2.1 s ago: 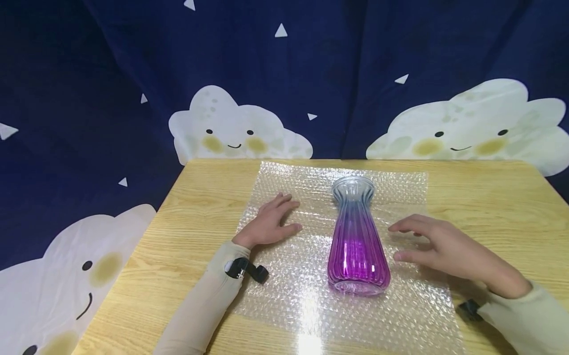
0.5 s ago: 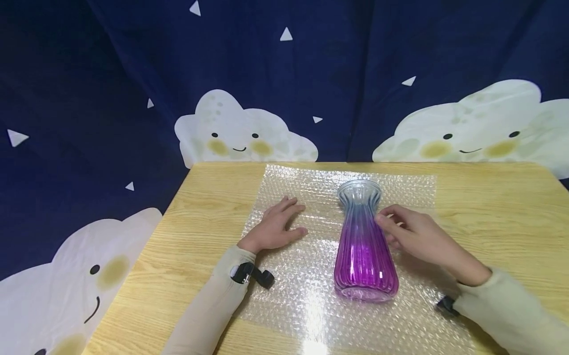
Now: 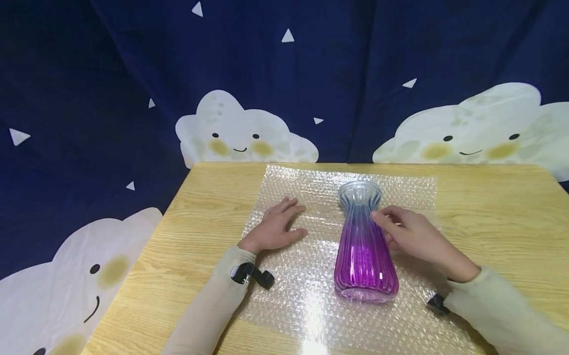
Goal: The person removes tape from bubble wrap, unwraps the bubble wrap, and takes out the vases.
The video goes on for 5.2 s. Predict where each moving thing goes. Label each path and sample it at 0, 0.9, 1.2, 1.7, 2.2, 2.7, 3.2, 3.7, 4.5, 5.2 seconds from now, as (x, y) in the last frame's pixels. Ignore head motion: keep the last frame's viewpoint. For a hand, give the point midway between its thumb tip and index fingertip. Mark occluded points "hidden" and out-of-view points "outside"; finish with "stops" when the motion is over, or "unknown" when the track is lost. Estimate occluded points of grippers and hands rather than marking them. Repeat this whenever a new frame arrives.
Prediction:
purple and blue glass vase: (365, 245) (365, 245) (365, 245) (365, 245) (365, 245) (366, 245) (366, 245) (367, 244) (372, 244) (377, 245)
right hand: (376, 214) (370, 217) (369, 217) (366, 217) (364, 217) (368, 215) (368, 215) (370, 214) (370, 211) (371, 209)

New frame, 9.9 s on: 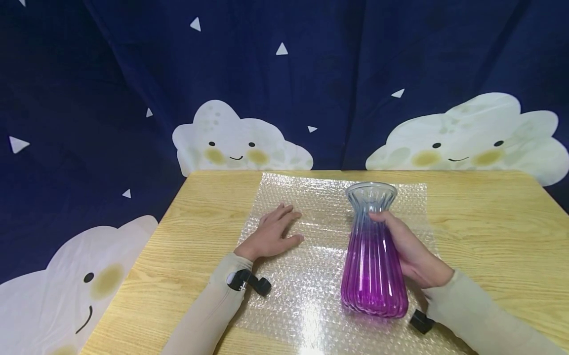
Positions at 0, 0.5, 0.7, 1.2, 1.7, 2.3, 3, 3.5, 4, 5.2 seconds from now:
right hand: (369, 215) (370, 211) (369, 211) (370, 214) (373, 211) (375, 215) (376, 215) (374, 221) (370, 224) (369, 232)

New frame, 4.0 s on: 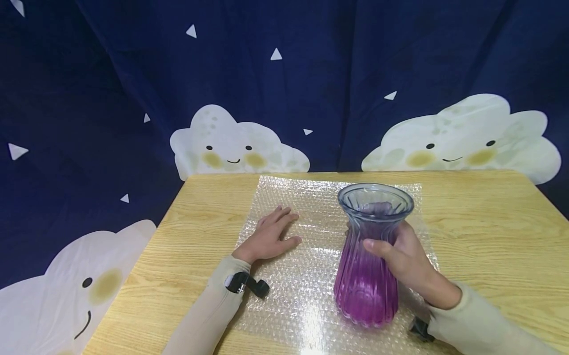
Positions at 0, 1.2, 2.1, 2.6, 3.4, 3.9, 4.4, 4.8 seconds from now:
right hand: (365, 224) (364, 232) (361, 237) (355, 246) (356, 241) (355, 244) (356, 251) (359, 255)

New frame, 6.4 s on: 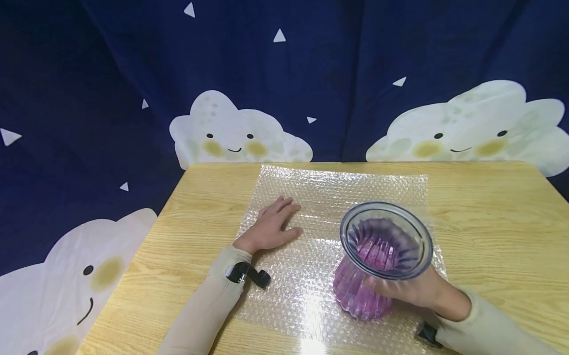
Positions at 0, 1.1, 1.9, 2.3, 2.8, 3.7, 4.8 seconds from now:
purple and blue glass vase: (375, 262) (376, 264) (377, 264) (380, 264) (384, 258) (393, 245) (405, 229)
right hand: (364, 250) (364, 255) (365, 254) (367, 253) (371, 249) (382, 231) (393, 211)

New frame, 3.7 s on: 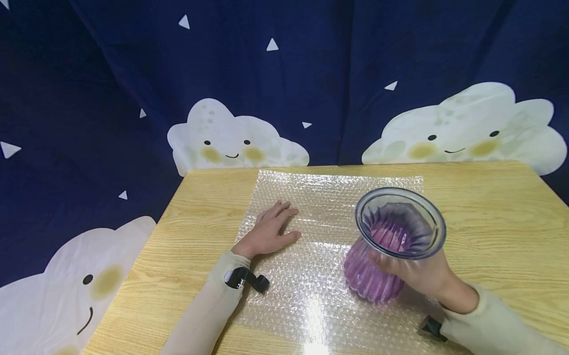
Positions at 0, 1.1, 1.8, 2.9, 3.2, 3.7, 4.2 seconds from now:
purple and blue glass vase: (388, 247) (400, 230) (407, 222) (426, 209) (431, 207) (438, 203) (445, 199)
right hand: (377, 233) (388, 213) (397, 205) (420, 189) (425, 185) (434, 181) (442, 177)

